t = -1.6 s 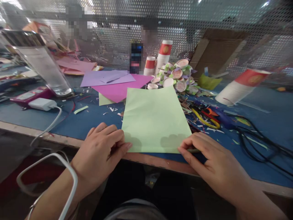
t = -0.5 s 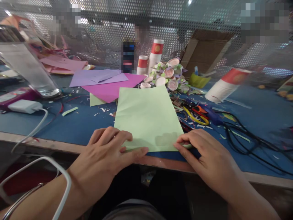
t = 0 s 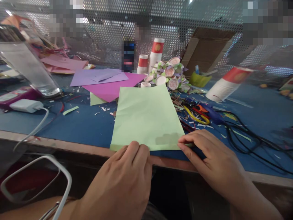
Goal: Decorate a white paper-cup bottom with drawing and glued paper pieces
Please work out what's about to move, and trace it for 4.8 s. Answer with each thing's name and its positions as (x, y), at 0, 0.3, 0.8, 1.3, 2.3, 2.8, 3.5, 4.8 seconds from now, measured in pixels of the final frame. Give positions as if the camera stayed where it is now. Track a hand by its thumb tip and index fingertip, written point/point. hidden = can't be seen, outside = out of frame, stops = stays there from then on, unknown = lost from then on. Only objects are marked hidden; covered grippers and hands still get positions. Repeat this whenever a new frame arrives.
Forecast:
light green paper sheet: (146, 118) (147, 118) (147, 118) (147, 119) (148, 120) (146, 120) (145, 122) outside
left hand: (144, 169)/(144, 164) (150, 169)/(158, 147) (152, 169)/(156, 152) (150, 168)/(156, 151) (103, 169)/(125, 148) (105, 155)/(111, 144) (106, 147)/(100, 154) (142, 42)/(126, 45)
right hand: (181, 145)/(181, 145) (179, 144)/(180, 145) (184, 146)/(179, 143) (184, 158)/(167, 150) (197, 163)/(181, 150) (198, 163)/(185, 148) (201, 156)/(195, 145) (246, 96)/(240, 92)

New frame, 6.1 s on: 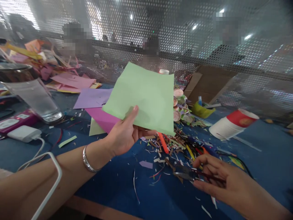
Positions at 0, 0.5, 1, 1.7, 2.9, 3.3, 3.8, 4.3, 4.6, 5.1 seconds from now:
light green paper sheet: (143, 99) (146, 100) (140, 110) (143, 114) (147, 117) (147, 117) (147, 117) (148, 118) stops
scissors with dark red handles: (197, 175) (193, 179) (189, 175) (198, 149) (198, 154) (198, 155) (197, 155) (195, 155) stops
left hand: (139, 106)/(147, 105) (152, 122)/(155, 110) (145, 116)/(152, 115) (145, 115)/(156, 116) (148, 118)/(159, 118) (148, 119)/(160, 119) (148, 120)/(159, 119) (149, 121)/(160, 121) (149, 121)/(160, 119) (149, 122)/(160, 122)
right hand: (192, 177)/(191, 172) (187, 184)/(185, 180) (191, 177)/(178, 165) (192, 155)/(188, 141) (190, 157)/(185, 146) (189, 157)/(184, 147) (190, 157)/(185, 148) (189, 157)/(185, 148) stops

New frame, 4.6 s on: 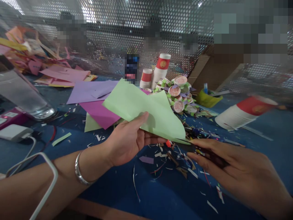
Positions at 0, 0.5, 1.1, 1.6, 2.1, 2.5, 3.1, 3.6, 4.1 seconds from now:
light green paper sheet: (146, 111) (147, 112) (148, 113) (145, 109) (142, 118) (131, 112) (168, 87) (161, 83) (140, 146)
scissors with dark red handles: (201, 152) (201, 152) (200, 154) (203, 144) (181, 150) (169, 146) (202, 129) (204, 141) (173, 180)
left hand: (148, 113)/(160, 111) (147, 114)/(160, 114) (148, 115)/(161, 116) (146, 115)/(158, 116) (152, 129)/(154, 132) (154, 123)/(155, 135) (170, 138)/(170, 125) (173, 149)/(165, 122) (105, 154)/(118, 136)
right hand: (195, 154)/(190, 143) (193, 155)/(189, 143) (191, 156)/(188, 144) (196, 148)/(194, 140) (165, 155)/(171, 146) (167, 150)/(164, 146) (184, 140)/(186, 145) (187, 143)/(188, 148) (175, 186)/(169, 185)

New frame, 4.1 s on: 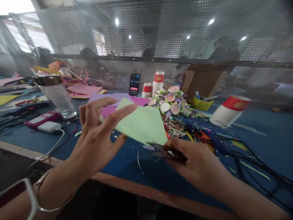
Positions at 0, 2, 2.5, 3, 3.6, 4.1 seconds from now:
light green paper sheet: (142, 122) (152, 149) (155, 149) stops
scissors with dark red handles: (168, 152) hidden hidden hidden outside outside
left hand: (119, 126)/(130, 105) (172, 193)/(167, 197) (175, 193)/(170, 196) (174, 193)/(172, 195) (179, 201)/(194, 199) (178, 198)/(195, 199)

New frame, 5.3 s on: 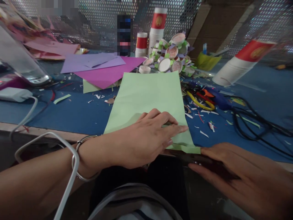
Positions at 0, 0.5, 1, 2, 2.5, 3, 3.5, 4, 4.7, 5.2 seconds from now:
light green paper sheet: (150, 108) (152, 104) (154, 101) (150, 102) stops
scissors with dark red handles: (201, 161) (208, 156) (206, 152) (194, 153) (194, 153) (189, 151) (185, 152) (177, 151) (174, 151) (167, 147)
left hand: (173, 141)/(189, 130) (175, 139)/(174, 141) (177, 138)/(172, 137) (175, 138)/(168, 137) (174, 138)/(168, 136) (174, 137)/(168, 136) (174, 137)/(168, 137) (176, 135)/(170, 136) (160, 139)/(172, 125) (158, 134)/(171, 127)
right hand: (196, 164)/(198, 156) (198, 159)/(198, 148) (202, 157)/(201, 147) (192, 159)/(192, 146) (197, 156)/(191, 145) (191, 153)/(188, 144) (187, 154)/(186, 149) (179, 155)/(180, 149) (182, 153)/(179, 151) (173, 151)/(172, 153)

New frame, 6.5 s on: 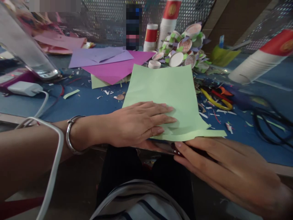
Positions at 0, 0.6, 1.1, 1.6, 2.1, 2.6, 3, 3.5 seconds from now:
scissors with dark red handles: (174, 148) (159, 146) (160, 145) (156, 145) (139, 143) (132, 143) (128, 142) (132, 147)
left hand: (164, 136)/(175, 122) (163, 131)/(174, 123) (144, 146)/(159, 122) (147, 145)/(160, 122) (146, 130)/(160, 116) (141, 137)/(156, 124) (146, 129)/(161, 114) (137, 137)/(139, 128)
right hand: (184, 155)/(176, 147) (166, 152)/(162, 147) (166, 153)/(161, 144) (163, 151)/(157, 145) (144, 148)/(143, 147) (138, 149)/(135, 141) (133, 151)/(130, 145) (139, 153)/(135, 147)

